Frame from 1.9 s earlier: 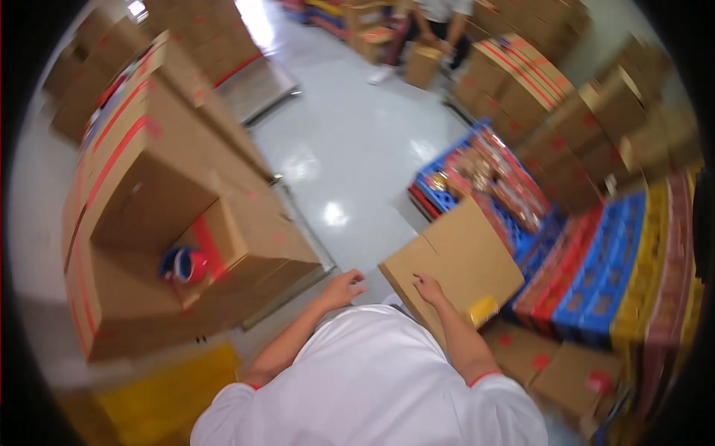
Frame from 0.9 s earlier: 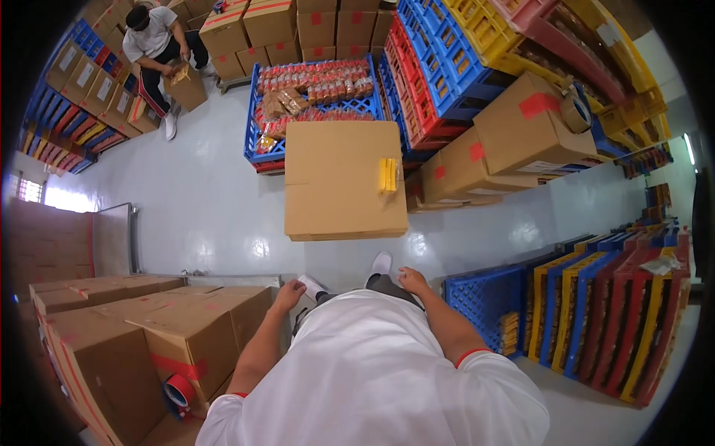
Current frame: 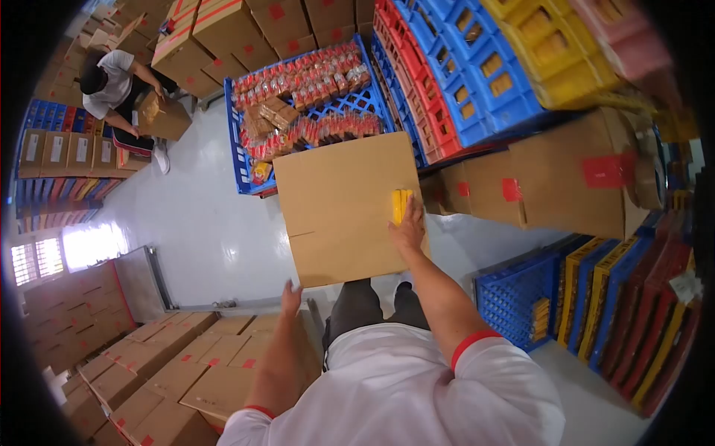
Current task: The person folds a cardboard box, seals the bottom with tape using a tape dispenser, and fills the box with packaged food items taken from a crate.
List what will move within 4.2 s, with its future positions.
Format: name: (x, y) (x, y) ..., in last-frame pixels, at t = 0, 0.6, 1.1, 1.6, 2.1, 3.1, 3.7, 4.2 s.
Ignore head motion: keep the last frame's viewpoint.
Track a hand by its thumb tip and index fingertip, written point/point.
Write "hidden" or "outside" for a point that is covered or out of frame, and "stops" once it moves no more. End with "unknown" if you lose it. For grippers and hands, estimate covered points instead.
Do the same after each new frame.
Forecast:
brown cardboard box: (347, 209) (344, 209) (355, 215) (371, 247) (419, 284) (372, 284) (341, 223) (342, 232)
yellow biscuit packet: (402, 206) (406, 205) (453, 251) (506, 303) (489, 304) (528, 294) hidden hidden
left hand: (300, 282)/(289, 277) (295, 251)/(291, 257) (276, 247)/(282, 251) (313, 313)/(317, 313) (365, 348)/(365, 352) (362, 338)/(375, 333) (317, 286)/(280, 281) (310, 294)/(295, 279)
right hand: (389, 225)/(413, 194) (397, 222)/(421, 192) (449, 264)/(478, 242) (504, 306)/(516, 302) (491, 303)/(495, 303) (487, 285)/(480, 277) (437, 340)/(419, 311) (366, 291)/(362, 259)

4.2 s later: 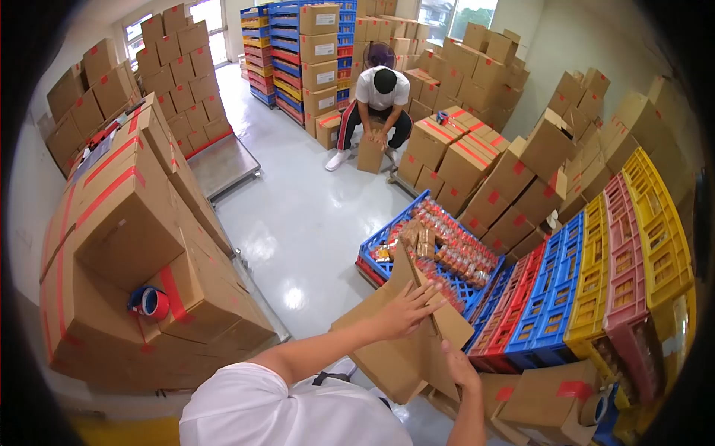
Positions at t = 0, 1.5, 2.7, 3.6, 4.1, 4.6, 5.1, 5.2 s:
brown cardboard box: (427, 323) (453, 311) (454, 325) (442, 321) (444, 321) (439, 316) (445, 321) (445, 323)
left hand: (420, 317)/(447, 300) (412, 340)/(417, 336) (447, 316)/(460, 290) (441, 290)/(447, 266) (429, 284)/(434, 267) (435, 292)/(443, 268) (439, 297)/(435, 273) (441, 297)/(439, 272)
right hand: (444, 342)/(441, 335) (472, 341)/(477, 331) (472, 318)/(490, 298) (467, 330)/(477, 326) (445, 316)/(445, 299) (446, 312)/(441, 302) (430, 334)/(452, 313) (456, 329)/(472, 314)

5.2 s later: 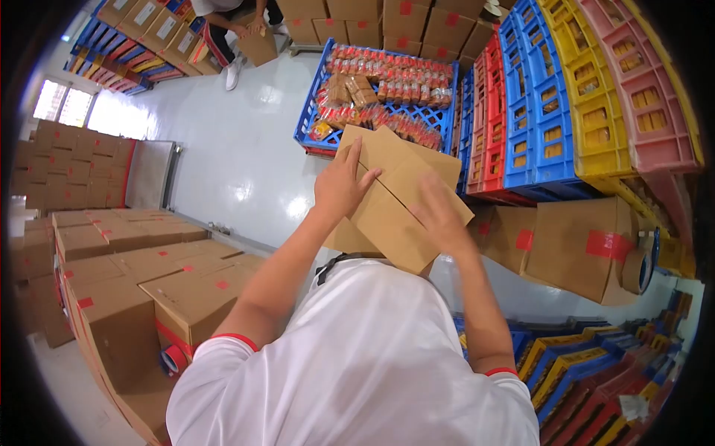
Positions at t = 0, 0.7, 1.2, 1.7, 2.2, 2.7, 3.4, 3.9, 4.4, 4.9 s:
blue tape dispenser with brown tape: (639, 268) (639, 268) (643, 266) (553, 254) (471, 168) (431, 227) (422, 222) (374, 177) stops
left hand: (376, 171)/(357, 141) (376, 168)/(362, 142) (376, 166)/(363, 140) (381, 174)/(356, 141) (380, 173)/(356, 143) (378, 171)/(357, 140) (401, 196)/(403, 207) (352, 144)/(350, 158) (336, 148)/(349, 139) (362, 202)/(367, 146)
right hand: (415, 205)/(430, 173) (442, 202)/(450, 179) (644, 266)/(653, 261) (545, 272)/(561, 236) (472, 162)/(497, 140) (428, 244)/(436, 209) (420, 240)/(427, 206) (378, 195)/(373, 158) (375, 191)/(371, 154) (372, 194)/(376, 157)

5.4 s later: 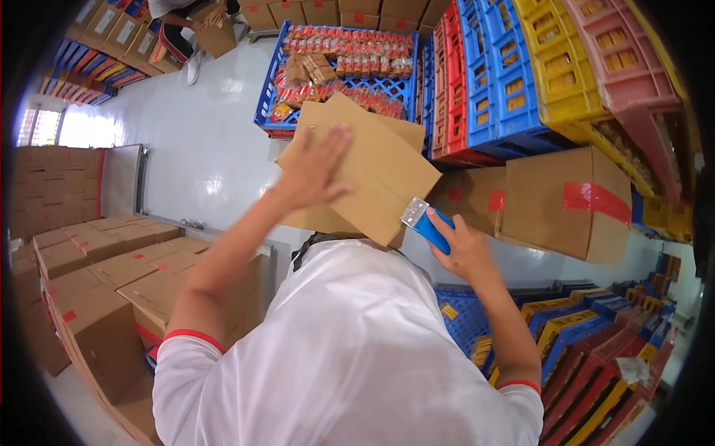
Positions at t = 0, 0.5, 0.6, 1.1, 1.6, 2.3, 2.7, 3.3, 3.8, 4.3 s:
brown cardboard box: (360, 169) (375, 169) (378, 170) (384, 180) (380, 171) (356, 164) (362, 163) (362, 177) (372, 178) (368, 181)
blue tape dispenser with brown tape: (428, 224) (464, 249) (454, 241) (450, 219) (435, 190) (399, 190) (278, 106) (513, 217) (623, 229) (629, 225)
left hand: (350, 187)/(349, 135) (401, 229)/(430, 196) (404, 230)/(433, 201) (406, 224)/(417, 186) (408, 227)/(427, 193) (311, 155)/(310, 117) (312, 172)/(314, 149) (313, 182)/(315, 151) (372, 223)/(385, 180) (384, 161)/(384, 117)
right hand: (436, 247)/(431, 212) (472, 270)/(468, 237) (460, 256)/(457, 232) (460, 216)/(459, 210) (448, 192)/(443, 194) (402, 215)/(416, 179) (290, 130)/(297, 92) (502, 229)/(537, 217) (642, 232)/(633, 225) (622, 229)/(625, 217)

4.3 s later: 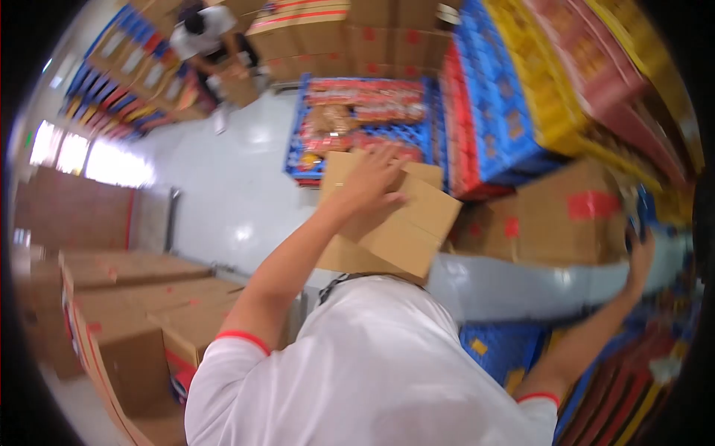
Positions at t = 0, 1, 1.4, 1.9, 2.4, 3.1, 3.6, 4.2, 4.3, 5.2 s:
brown cardboard box: (393, 217) (367, 232) (363, 222) (368, 220) (365, 220) (377, 225) (369, 222) (367, 220) (367, 224) (378, 216)
blue tape dispenser with brown tape: (637, 221) (434, 147) (462, 189) (467, 228) (451, 227) (431, 205) (417, 185) (417, 186) (415, 184) (444, 247)
left hand: (405, 199)/(402, 160) (371, 199)/(347, 190) (351, 188)/(331, 187) (361, 184)/(336, 184) (404, 201)/(404, 188) (407, 143)/(407, 150) (392, 152)/(387, 148) (403, 136)/(414, 152) (410, 138)/(416, 158) (439, 229)/(451, 192)
right hand: (630, 226)/(633, 215) (424, 150)/(449, 138) (455, 192)/(481, 179) (455, 233)/(489, 221) (437, 237)/(466, 213) (433, 218)/(449, 182) (419, 199)/(432, 165) (419, 201)/(430, 164) (418, 200)/(426, 165) (447, 267)/(454, 237)

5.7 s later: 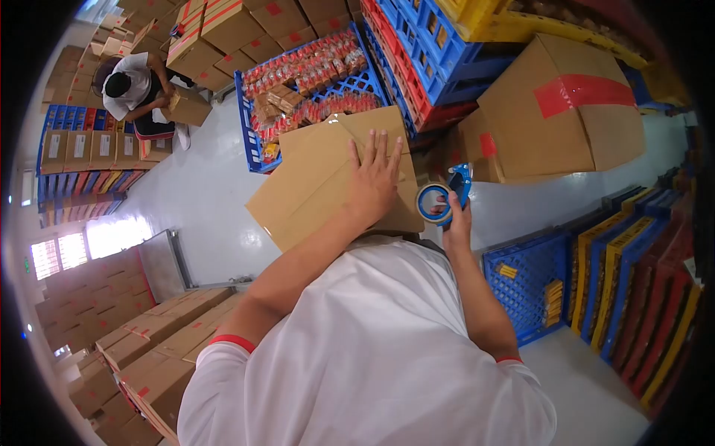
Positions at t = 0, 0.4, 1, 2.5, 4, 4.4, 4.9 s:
brown cardboard box: (330, 192) (334, 188) (316, 197) (311, 198) (306, 190) (300, 195) (302, 202)
blue tape dispenser with brown tape: (445, 196) (414, 167) (396, 124) (397, 154) (412, 168) (362, 153) (381, 169)
left hand: (397, 184)/(398, 139) (391, 189)/(401, 136) (308, 132)/(300, 124) (332, 132)/(333, 125) (240, 188)/(252, 208) (262, 223)/(280, 258) (292, 177)/(275, 157)
right hand: (453, 193)/(452, 189) (419, 151)/(418, 154) (389, 130)/(417, 97) (396, 146)/(394, 141) (430, 154)/(404, 155) (365, 134)/(359, 134) (385, 156)/(381, 149)

